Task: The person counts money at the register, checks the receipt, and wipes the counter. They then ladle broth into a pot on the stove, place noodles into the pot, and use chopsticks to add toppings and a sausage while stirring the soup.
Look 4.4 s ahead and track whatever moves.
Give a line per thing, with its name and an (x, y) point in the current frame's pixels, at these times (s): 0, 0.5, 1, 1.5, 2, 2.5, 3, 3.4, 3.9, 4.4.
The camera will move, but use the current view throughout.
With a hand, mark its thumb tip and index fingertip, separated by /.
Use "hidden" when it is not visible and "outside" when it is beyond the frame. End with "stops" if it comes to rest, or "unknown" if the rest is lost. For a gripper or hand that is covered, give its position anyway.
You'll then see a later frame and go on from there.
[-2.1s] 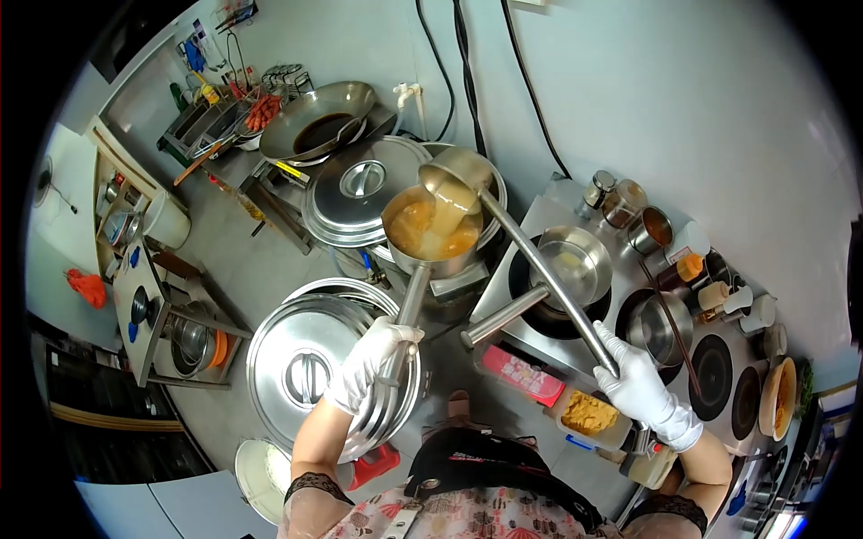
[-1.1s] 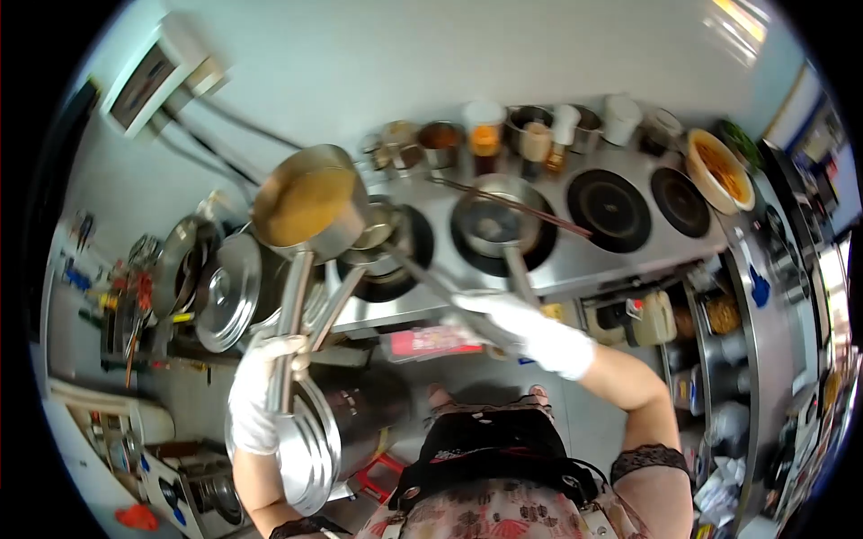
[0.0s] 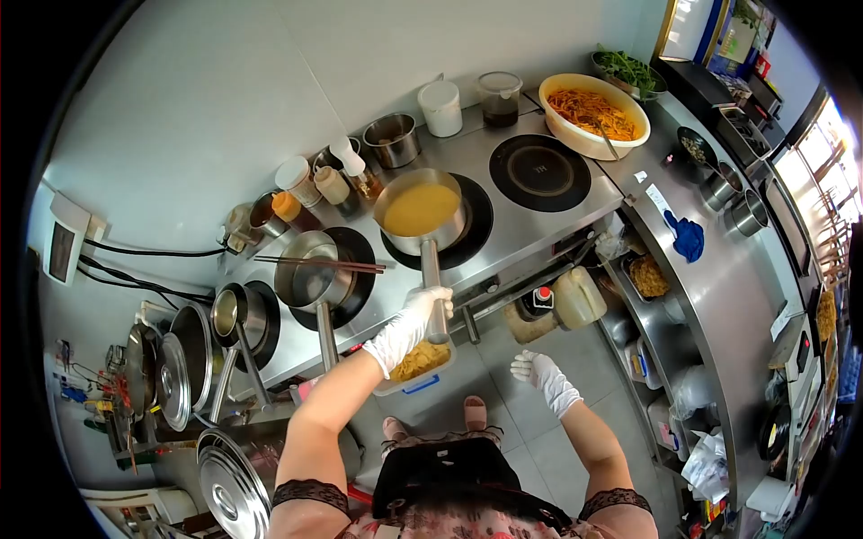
round steel stockpot lid: (171, 381) (171, 381) (171, 381) (171, 381) (171, 381) (175, 380) (181, 355) stops
left hand: (448, 289)/(449, 292) (423, 281)/(445, 295) (403, 424)/(416, 433) (360, 493)/(364, 504) (182, 429)/(188, 432) (175, 387)/(167, 387) (189, 361)/(178, 358) (193, 362)/(184, 354) (252, 443)/(257, 448) (321, 370)/(330, 366)
right hand: (523, 349)/(514, 356) (480, 301)/(480, 308) (468, 297)/(471, 305) (461, 344)/(467, 337) (413, 393)/(422, 396) (349, 430)/(362, 431) (338, 412)/(352, 413) (354, 417)/(367, 415) (506, 320)/(499, 330) (414, 302)/(414, 305)

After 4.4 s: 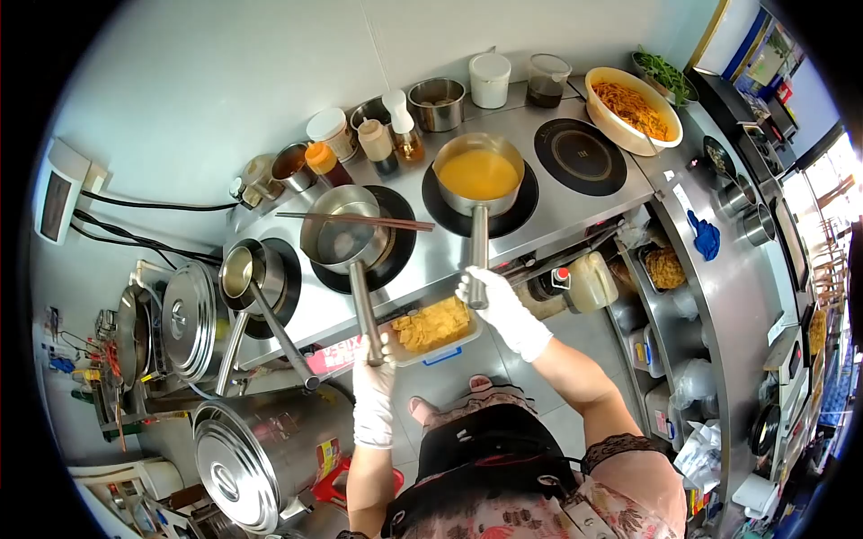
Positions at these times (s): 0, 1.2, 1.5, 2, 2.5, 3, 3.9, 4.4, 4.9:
left hand: (362, 336)/(371, 332) (308, 405)/(335, 392) (347, 517)/(352, 515) outside outside outside outside (359, 525)/(344, 531) outside
right hand: (472, 267)/(471, 271) (459, 362)/(459, 374) (418, 407)/(423, 416) (338, 531)/(341, 527) outside outside outside (361, 537)/(359, 534) outside/(363, 535)

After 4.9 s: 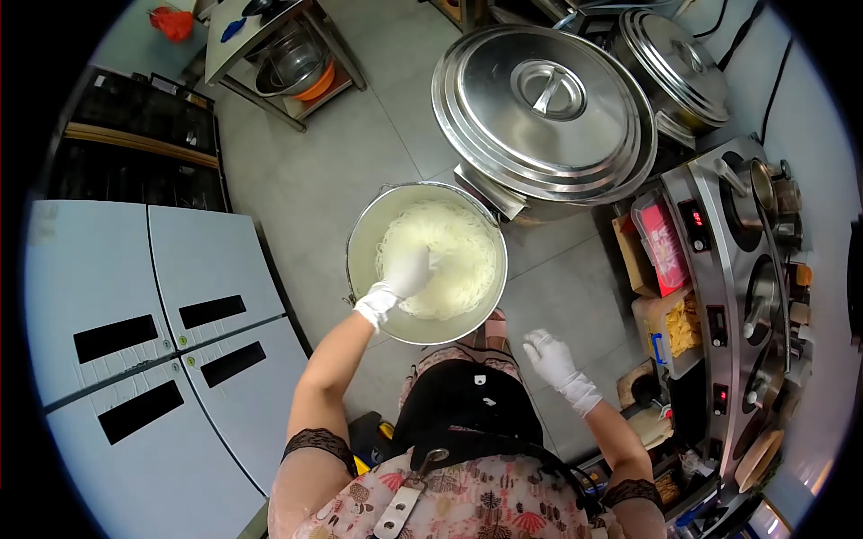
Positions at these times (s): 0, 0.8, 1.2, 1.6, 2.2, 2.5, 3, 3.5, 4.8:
bunch of white noodles: hidden hidden (447, 269) (419, 262) (323, 292) (276, 179) (397, 247) (387, 253) (371, 256)
left hand: (432, 268)/(430, 258) (446, 272)/(433, 264) (459, 289)/(453, 279) (421, 261)/(405, 245) (306, 270)/(288, 217) (148, 243)/(150, 161) (404, 232)/(416, 223) (409, 261)/(409, 224) (381, 273)/(383, 249)
right hand: (527, 346)/(528, 341) (522, 352)/(525, 344) (530, 364)/(532, 357) (527, 353)/(530, 345) (422, 322)/(452, 205) (375, 316)/(372, 263) (421, 271)/(429, 264) (371, 251)/(382, 245) (409, 282)/(420, 283)

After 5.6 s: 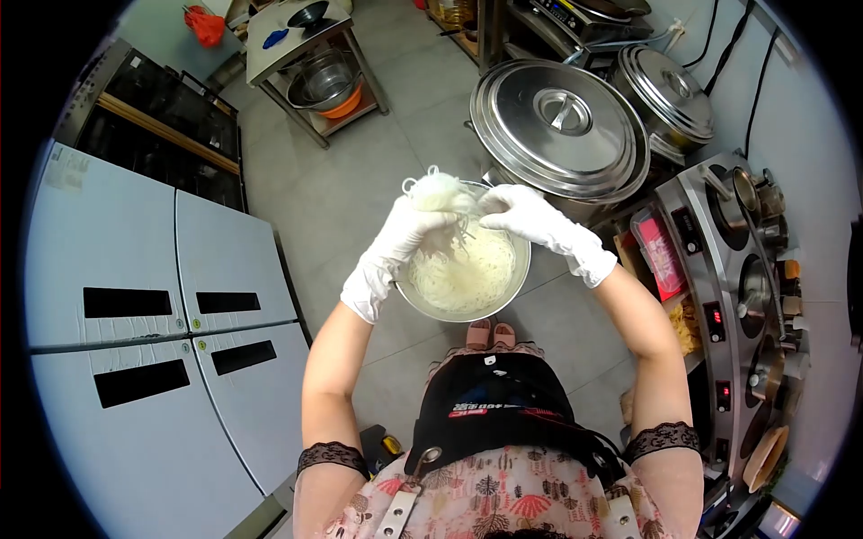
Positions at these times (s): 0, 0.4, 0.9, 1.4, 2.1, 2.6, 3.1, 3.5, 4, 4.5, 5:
bunch of white noodles: (441, 202) (422, 149) (393, 94) (696, 188) hidden (817, 390) (769, 376) stops
left hand: (454, 219)/(456, 194) (442, 164)/(446, 118) (435, 78)/(447, 36) (795, 287)/(793, 209) unknown
right hand: (484, 223)/(483, 207) (478, 266)/(492, 201) (415, 228)/(404, 216) (666, 322)/(644, 304) (833, 412)/(830, 409) (816, 394)/(811, 390) (775, 393)/(774, 390) (787, 392)/(787, 387) (806, 396)/(802, 393) (808, 386)/(807, 380) unknown

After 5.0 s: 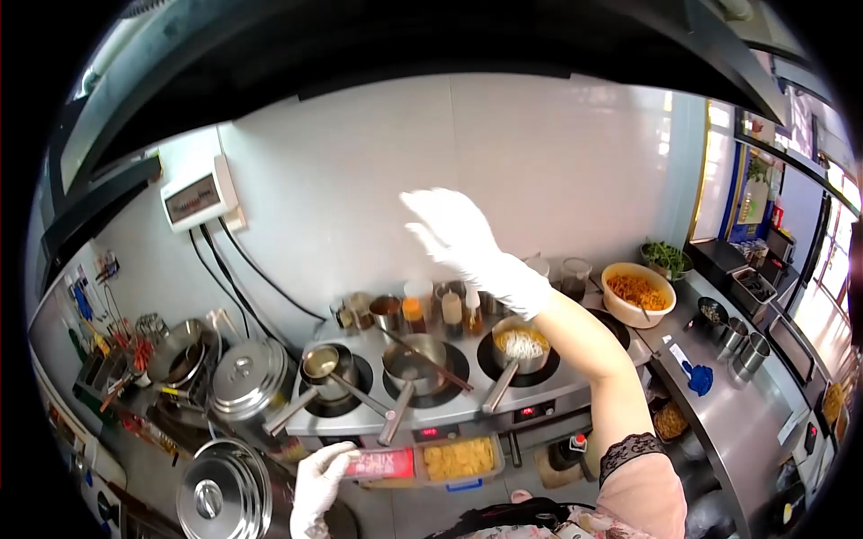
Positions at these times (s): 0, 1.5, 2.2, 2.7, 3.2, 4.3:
left hand: (349, 458)/(351, 447) (450, 414)/(457, 404) (394, 432)/(405, 428) (421, 420)/(430, 416) (400, 441)/(408, 439) (399, 451)/(410, 445)
right hand: (414, 227)/(411, 201) (528, 117)/(524, 71) (821, 236)/(813, 230) (790, 197)/(786, 205) (238, 518)/(198, 495) (583, 361)/(590, 354)

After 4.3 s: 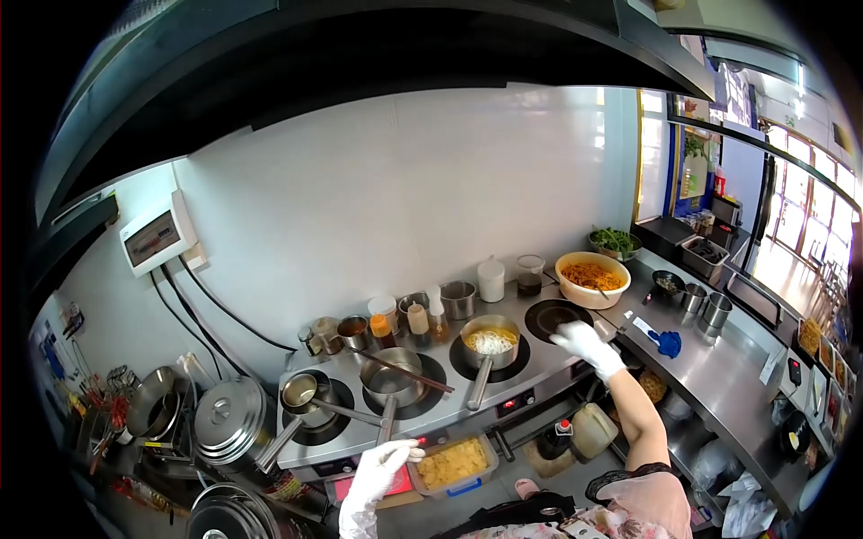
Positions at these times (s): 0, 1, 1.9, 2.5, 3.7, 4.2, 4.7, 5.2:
pair of long brown chopsticks: (405, 372) (405, 372) (405, 372) (405, 372) (405, 372) (403, 370) (499, 308) (505, 268)
left hand: (405, 450)/(413, 444) (393, 461)/(404, 455) (402, 516)/(408, 511) (342, 508)/(351, 501) (469, 453)/(473, 457) (384, 444)/(355, 454) (448, 404)/(444, 400) (446, 374)/(444, 377)
right hand: (554, 341)/(559, 334) (677, 302)/(679, 314) (432, 40)/(446, 3) outside (579, 309)/(582, 310) (410, 361)/(397, 362) (481, 305)/(478, 298) (493, 266)/(491, 264)

